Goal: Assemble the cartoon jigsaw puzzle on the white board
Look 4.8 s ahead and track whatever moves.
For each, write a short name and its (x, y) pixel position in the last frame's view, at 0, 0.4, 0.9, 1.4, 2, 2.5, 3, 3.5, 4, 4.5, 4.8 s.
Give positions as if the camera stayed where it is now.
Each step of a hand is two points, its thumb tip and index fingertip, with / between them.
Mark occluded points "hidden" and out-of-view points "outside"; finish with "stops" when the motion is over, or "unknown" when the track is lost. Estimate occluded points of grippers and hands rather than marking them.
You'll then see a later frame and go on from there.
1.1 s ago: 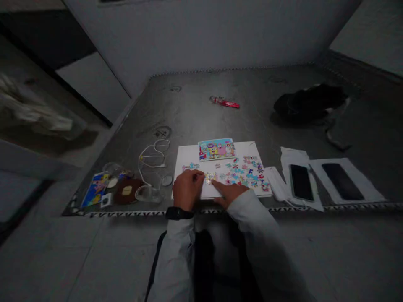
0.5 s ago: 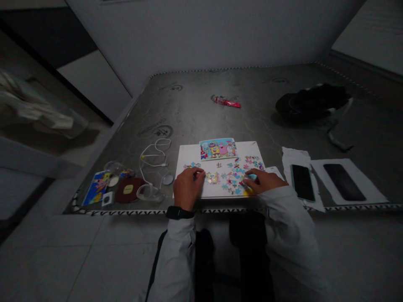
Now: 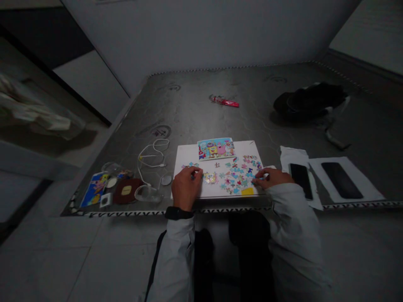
light blue puzzle piece: hidden hidden (190, 178) (190, 178) (192, 179) (195, 175) (199, 178) (202, 181) (203, 177) (204, 173) (204, 171)
left hand: (200, 171)/(200, 172) (199, 171)/(200, 172) (176, 173)/(176, 168) (188, 177)/(186, 176) (192, 181)/(191, 180) (193, 176)/(197, 172) (198, 176)/(200, 175) (201, 178)/(202, 178) (201, 173)/(203, 173) (201, 171)/(202, 172) (200, 171)/(201, 171)
right hand: (254, 180)/(258, 179) (247, 182)/(251, 180) (245, 181)/(249, 180) (243, 182)/(248, 180) (243, 182)/(248, 180) (243, 181)/(248, 180) (243, 181)/(248, 181) (243, 182)/(247, 181) (232, 183)/(235, 180) (214, 182)/(212, 177) (212, 177)/(209, 170)

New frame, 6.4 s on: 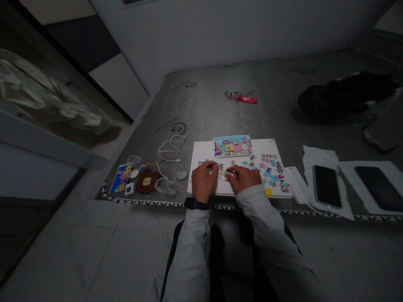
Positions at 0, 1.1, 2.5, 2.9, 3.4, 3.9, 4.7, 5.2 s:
left hand: (216, 166)/(218, 166) (212, 173)/(210, 177) (219, 166)/(221, 167) (217, 165)/(218, 167) (212, 166)/(211, 169) (213, 166)/(214, 168) (217, 166)/(218, 166) (211, 169)/(212, 169)
right hand: (227, 174)/(227, 172) (227, 175)/(228, 173) (229, 167)/(229, 169) (228, 171)/(227, 169) (225, 176)/(226, 175) (226, 173)/(226, 173) (224, 171)/(223, 172) (221, 177)/(218, 173)

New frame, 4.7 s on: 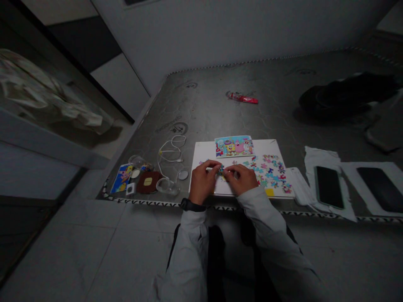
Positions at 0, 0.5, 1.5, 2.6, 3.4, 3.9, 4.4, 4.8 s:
light blue puzzle piece: (222, 170) (215, 171) (223, 171) (224, 168) (231, 165) (229, 167) (227, 168) (224, 168)
left hand: (219, 166)/(220, 166) (212, 169)/(214, 170) (220, 167)/(222, 168) (220, 165)/(223, 164) (230, 168)/(231, 162) (229, 169)/(229, 162) (227, 172)/(228, 163) (225, 171)/(225, 166)
right hand: (225, 171)/(224, 173) (222, 178)/(219, 174) (226, 170)/(226, 169) (227, 168)/(227, 169) (233, 167)/(230, 170) (231, 166)/(230, 167) (230, 168)/(230, 166) (228, 168)/(229, 168)

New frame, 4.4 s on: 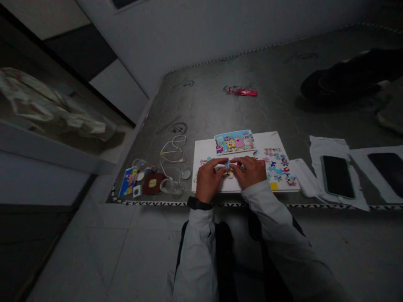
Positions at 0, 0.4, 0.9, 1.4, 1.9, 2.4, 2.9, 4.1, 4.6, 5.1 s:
light blue puzzle piece: (228, 164) (225, 164) (218, 169) (219, 170) (215, 167) (221, 169) stops
left hand: (228, 168)/(228, 160) (226, 167)/(226, 163) (217, 172)/(216, 168) (219, 175)/(216, 171) (214, 171)/(214, 166) (218, 168)/(221, 166) (223, 171)/(222, 162) (220, 167)/(223, 167) (221, 168)/(224, 167) (219, 167)/(221, 166)
right hand: (231, 164)/(231, 163) (229, 165)/(230, 164) (228, 166)/(228, 166) (226, 171)/(226, 170) (226, 170)/(226, 170) (224, 168)/(225, 169) (226, 166)/(225, 168) (225, 175)/(229, 169) stops

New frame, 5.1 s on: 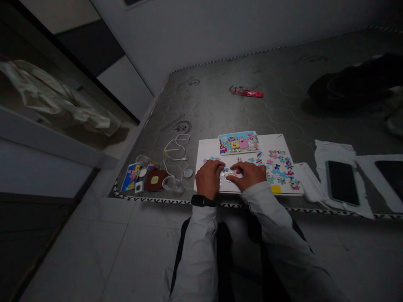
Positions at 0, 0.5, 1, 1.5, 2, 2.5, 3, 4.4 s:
light blue puzzle piece: (225, 169) (226, 170) (217, 167) (220, 173) (222, 173) (221, 173) (222, 174) (223, 170)
left hand: (222, 167)/(224, 167) (224, 170)/(224, 169) (215, 168)/(217, 166) (218, 172)/(218, 172) (219, 173)/(217, 172) (219, 172)/(218, 173) (219, 173)/(218, 173) (220, 172)/(219, 165)

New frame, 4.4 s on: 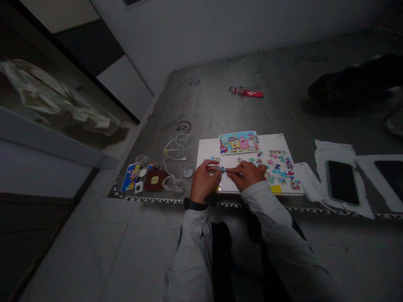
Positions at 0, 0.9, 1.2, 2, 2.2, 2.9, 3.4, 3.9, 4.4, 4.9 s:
left hand: (220, 171)/(219, 165) (222, 169)/(224, 165) (223, 169)/(223, 168) (220, 174)/(219, 175) (216, 172)/(215, 171) (200, 168)/(200, 168) (212, 166)/(211, 167) (227, 174)/(225, 167) (229, 178)/(229, 167) (228, 172)/(228, 166)
right hand: (229, 172)/(226, 170) (225, 171)/(227, 172) (229, 168)/(229, 170) (230, 172)/(229, 171) (230, 172)/(229, 171) (231, 171)/(229, 173) (228, 172)/(225, 172) (273, 161)/(273, 159) (295, 165)/(299, 166) (289, 162)/(294, 165)

